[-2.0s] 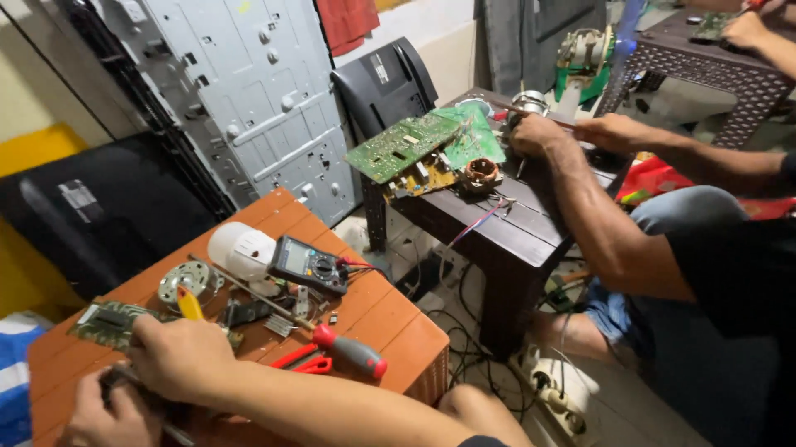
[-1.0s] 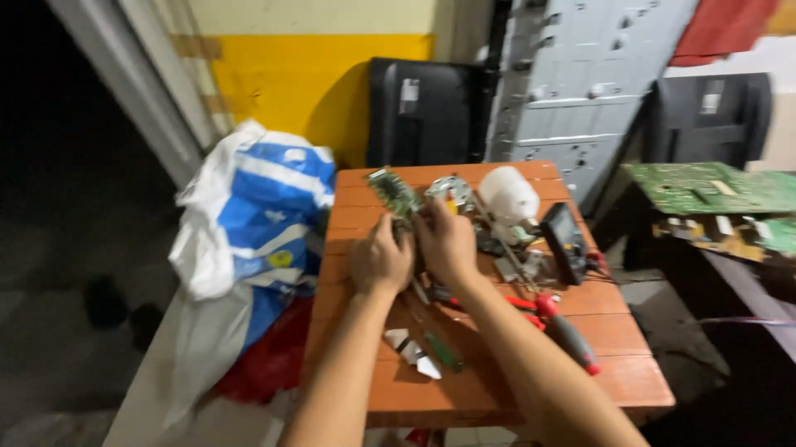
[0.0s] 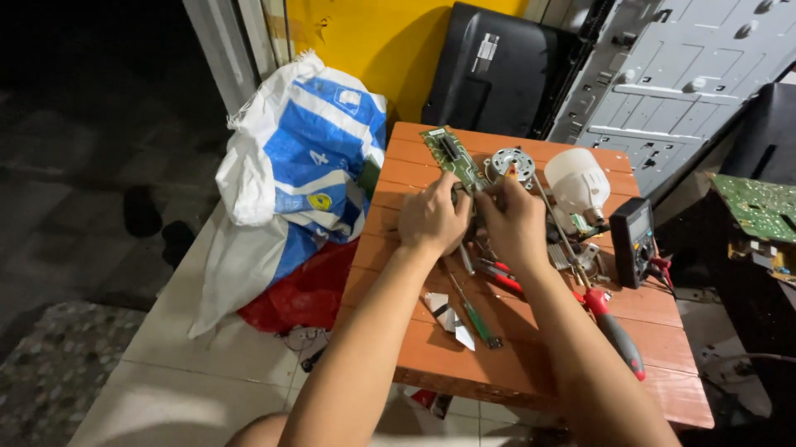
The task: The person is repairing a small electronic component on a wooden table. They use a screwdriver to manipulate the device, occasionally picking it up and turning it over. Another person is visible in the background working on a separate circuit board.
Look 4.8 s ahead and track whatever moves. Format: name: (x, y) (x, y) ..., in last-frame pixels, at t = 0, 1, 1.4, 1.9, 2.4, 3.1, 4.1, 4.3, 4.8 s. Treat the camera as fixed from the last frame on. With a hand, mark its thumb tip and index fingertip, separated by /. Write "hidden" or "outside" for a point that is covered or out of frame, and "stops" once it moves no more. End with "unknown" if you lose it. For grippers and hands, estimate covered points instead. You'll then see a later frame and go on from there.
small metal motor with shaft: (469, 214) (455, 212) (447, 213) (470, 216) (464, 218) (463, 214) (466, 223) (467, 219) (476, 217)
right hand: (470, 200)/(477, 195) (473, 194)/(478, 193) (469, 195)/(471, 190) (493, 191)/(498, 186) (471, 212)/(476, 204) (475, 211)/(482, 205) (476, 214)/(485, 213) (472, 198)/(482, 195) (503, 191)/(506, 188)

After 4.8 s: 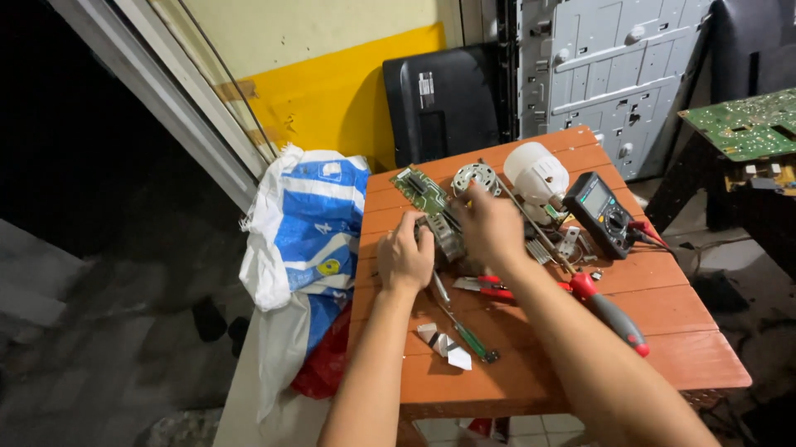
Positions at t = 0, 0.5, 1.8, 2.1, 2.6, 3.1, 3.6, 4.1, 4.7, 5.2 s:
left hand: (424, 229)/(426, 222) (427, 230)/(428, 224) (408, 222)/(412, 225) (406, 224)/(413, 224) (404, 226)/(411, 226) (406, 226)/(412, 227) (407, 226)/(414, 225) (407, 226)/(413, 225) (410, 228)/(416, 226) (414, 229)/(415, 225)
right hand: (455, 207)/(459, 203) (449, 217)/(451, 213) (434, 232)/(440, 226) (433, 236)/(442, 230) (435, 229)/(444, 225) (433, 238)/(442, 233) (446, 222)/(453, 217) (436, 240)/(445, 236) (449, 217)/(461, 211) (442, 239)/(450, 231)

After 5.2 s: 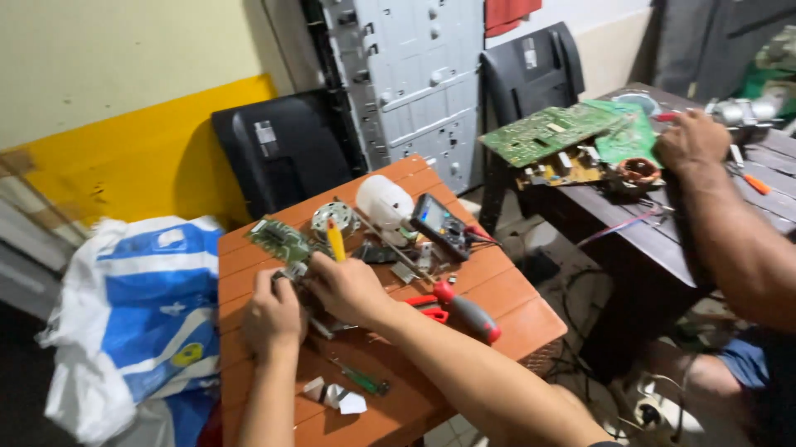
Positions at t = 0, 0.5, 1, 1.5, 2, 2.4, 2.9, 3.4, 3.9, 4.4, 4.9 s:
small dark piece of sandpaper: hidden hidden hidden hidden (338, 250) (324, 261) hidden hidden hidden hidden hidden
left hand: (278, 280)/(280, 275) (296, 280)/(294, 271) (296, 282)/(293, 272) (278, 287)/(277, 270) (298, 295)/(292, 265) (298, 295)/(291, 269) (305, 290)/(288, 275) (299, 293)/(281, 283) (293, 294)/(283, 275) stops
right hand: (310, 283)/(316, 273) (307, 275)/(312, 265) (320, 288)/(325, 278) (321, 284)/(327, 276) (337, 245)/(337, 240) (318, 274)/(317, 267) (313, 274)/(320, 265) (294, 259)/(305, 250) (305, 268)/(317, 263) (326, 294)/(338, 288) (295, 264)/(302, 254)

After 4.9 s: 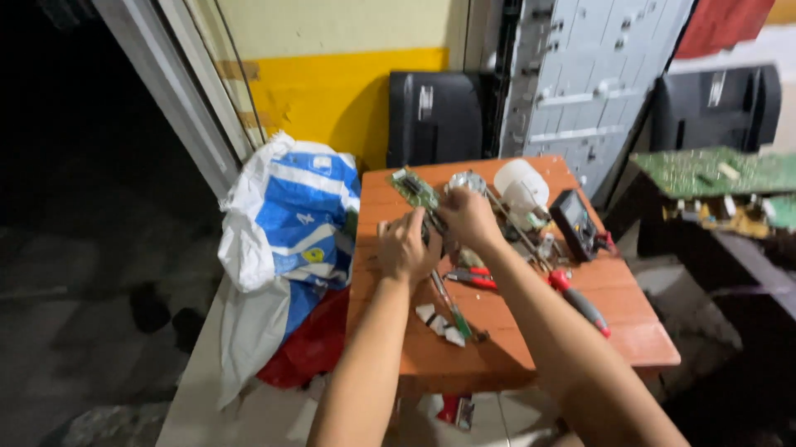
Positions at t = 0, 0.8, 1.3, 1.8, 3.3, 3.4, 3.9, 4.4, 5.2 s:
left hand: (434, 231)/(427, 212) (436, 232)/(432, 215) (428, 227)/(425, 212) (424, 220)/(420, 211) (428, 225)/(423, 215) (429, 227)/(424, 216) (427, 223)/(422, 218) (424, 223)/(419, 218) (434, 206)/(411, 212)
right hand: (437, 211)/(444, 205) (452, 230)/(459, 227) (447, 250)/(454, 248) (429, 223)/(433, 204) (436, 209)/(442, 210) (439, 214)/(446, 215) (445, 228)/(455, 225) (429, 211)/(439, 206) (472, 214)/(472, 205)

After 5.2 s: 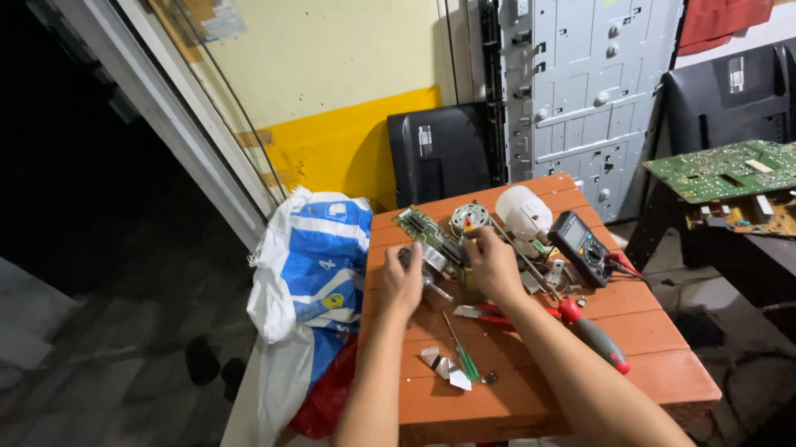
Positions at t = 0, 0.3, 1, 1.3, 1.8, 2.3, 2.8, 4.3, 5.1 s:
small dark piece of sandpaper: (471, 242) (457, 239) (458, 241) (455, 242) (446, 245) hidden hidden hidden (453, 246)
left hand: (422, 243)/(407, 250) (445, 274)/(410, 257) (431, 265)/(413, 240) (422, 256)/(417, 246) (427, 254)/(422, 253) (427, 252)/(425, 253) (428, 258)/(426, 253) (432, 254)/(430, 249) (431, 255)/(432, 250)
right hand: (464, 245)/(464, 236) (450, 246)/(452, 228) (459, 247)/(451, 240) (460, 252)/(448, 243) (436, 250)/(446, 245) (444, 249)/(449, 249) (436, 259)/(447, 254) (439, 255)/(450, 253) (444, 253)/(449, 249)

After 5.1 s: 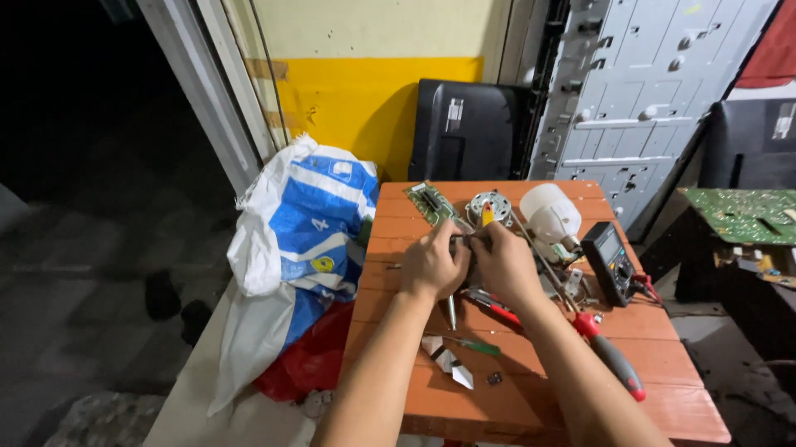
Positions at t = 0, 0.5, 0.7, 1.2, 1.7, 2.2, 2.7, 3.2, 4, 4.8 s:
small dark piece of sandpaper: (481, 240) hidden hidden hidden (488, 234) (475, 231) (470, 246) (464, 247) hidden hidden
right hand: (470, 244)/(475, 241) (473, 235)/(481, 236) (478, 238)/(486, 239) (468, 231)/(477, 233) (475, 242)/(476, 226) (474, 236)/(470, 224) (470, 249)/(470, 247) (474, 254)/(462, 243) (487, 267)/(465, 240) (490, 295)/(470, 256)

